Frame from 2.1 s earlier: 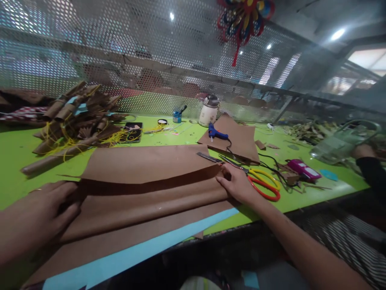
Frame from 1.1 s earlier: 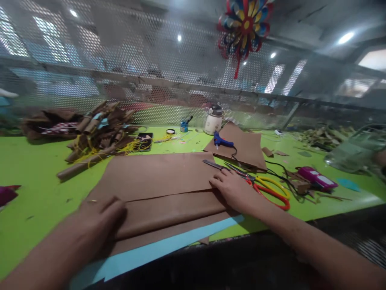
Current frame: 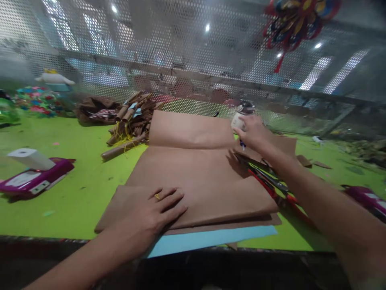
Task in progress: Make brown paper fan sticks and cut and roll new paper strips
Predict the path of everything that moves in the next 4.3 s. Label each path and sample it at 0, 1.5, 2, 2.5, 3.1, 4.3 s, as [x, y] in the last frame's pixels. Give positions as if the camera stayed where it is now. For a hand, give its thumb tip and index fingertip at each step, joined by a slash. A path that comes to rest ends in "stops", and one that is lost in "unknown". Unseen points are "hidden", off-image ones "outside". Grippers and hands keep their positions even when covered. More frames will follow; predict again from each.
large brown paper sheet: [188, 173] [193, 162] [191, 165] [191, 169] [190, 165] [187, 174]
right hand: [235, 130]/[238, 122] [257, 189]/[248, 184] [256, 188]/[247, 183] [261, 195]/[255, 189] [238, 239]/[230, 202] [230, 249]/[217, 222]

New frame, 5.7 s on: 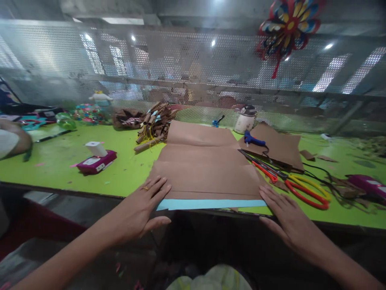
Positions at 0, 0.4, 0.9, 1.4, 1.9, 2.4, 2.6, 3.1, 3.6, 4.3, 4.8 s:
large brown paper sheet: [204, 163] [206, 161] [205, 163] [203, 157] [202, 158] [202, 158] [202, 158] [203, 159] [209, 161] stops
orange utility knife: [263, 170] [263, 170] [263, 170] [263, 170] [257, 161] [270, 164] [276, 175] [287, 191] [292, 199] [295, 202] [292, 202]
left hand: [166, 221]/[172, 187] [148, 209]/[156, 185] unknown
right hand: [262, 219]/[258, 193] [265, 219]/[260, 194] [266, 207]/[261, 192] [270, 198]/[266, 194] [267, 166]/[265, 167] [278, 169]/[270, 164] [279, 178]/[269, 172] [290, 196]/[278, 188] [300, 205]/[287, 196] [310, 210]/[295, 200] [310, 211]/[294, 200]

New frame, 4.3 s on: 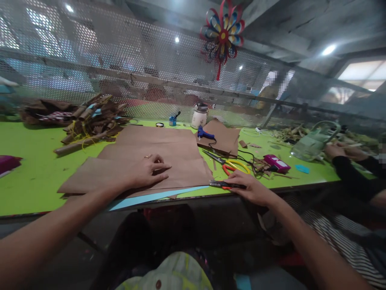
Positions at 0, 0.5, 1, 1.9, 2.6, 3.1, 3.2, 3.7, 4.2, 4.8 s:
large brown paper sheet: [154, 160] [155, 159] [152, 159] [145, 158] [145, 157] [142, 160] [144, 161] [146, 159] [147, 159] [151, 159]
orange utility knife: [226, 185] [223, 186] [215, 187] [184, 192] [157, 198] [159, 198] [158, 199] [136, 202] [110, 206] [87, 211]
left hand: [167, 175]/[171, 168] [167, 175]/[171, 168] [167, 176]/[171, 168] [167, 176]/[170, 169] [162, 176]/[166, 178] [137, 180]/[141, 183] [136, 180]/[142, 182] [132, 182]/[145, 179] [130, 182]/[145, 178] [128, 183]/[144, 178]
right hand: [230, 189]/[222, 183] [229, 190]/[220, 184] [220, 192]/[212, 185] [189, 195]/[184, 189] [163, 201]/[157, 194] [167, 201]/[160, 194] [166, 201]/[159, 195] [145, 203]/[139, 199] [122, 207]/[117, 199] [105, 214]/[101, 205]

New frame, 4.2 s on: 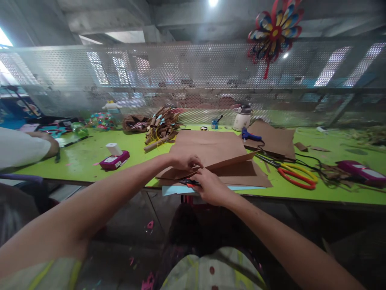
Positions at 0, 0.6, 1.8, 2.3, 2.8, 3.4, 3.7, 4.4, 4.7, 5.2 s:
cut brown paper strip: hidden hidden hidden hidden hidden hidden [211, 172] [206, 148] [176, 120] [179, 123]
orange utility knife: [191, 184] [178, 184] [169, 185] [157, 190] [251, 189] [248, 155] [256, 157] stops
left hand: [192, 171]/[202, 169] [190, 172]/[201, 170] [192, 172]/[202, 170] [192, 172]/[203, 169] [199, 170]/[202, 165] [202, 170]/[201, 162] [204, 184]/[207, 161] [179, 155]/[182, 153] [150, 138]/[150, 132] [146, 140]/[148, 133]
right hand: [195, 187]/[189, 181] [185, 190]/[180, 184] [174, 195]/[173, 183] [165, 205]/[161, 193] [261, 195]/[248, 182] [246, 161]/[241, 154] [236, 186]/[230, 168] [252, 159]/[249, 151] [225, 184]/[219, 179] [223, 181]/[224, 180]

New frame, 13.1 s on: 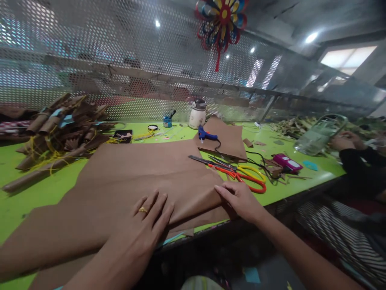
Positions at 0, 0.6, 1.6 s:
large brown paper sheet: [136, 193] [140, 186] [151, 179]
left hand: [156, 228]/[176, 206] [166, 230]/[175, 199] [162, 212]/[170, 190]
right hand: [217, 187]/[228, 198] [215, 185]/[218, 193] [213, 179]/[216, 185]

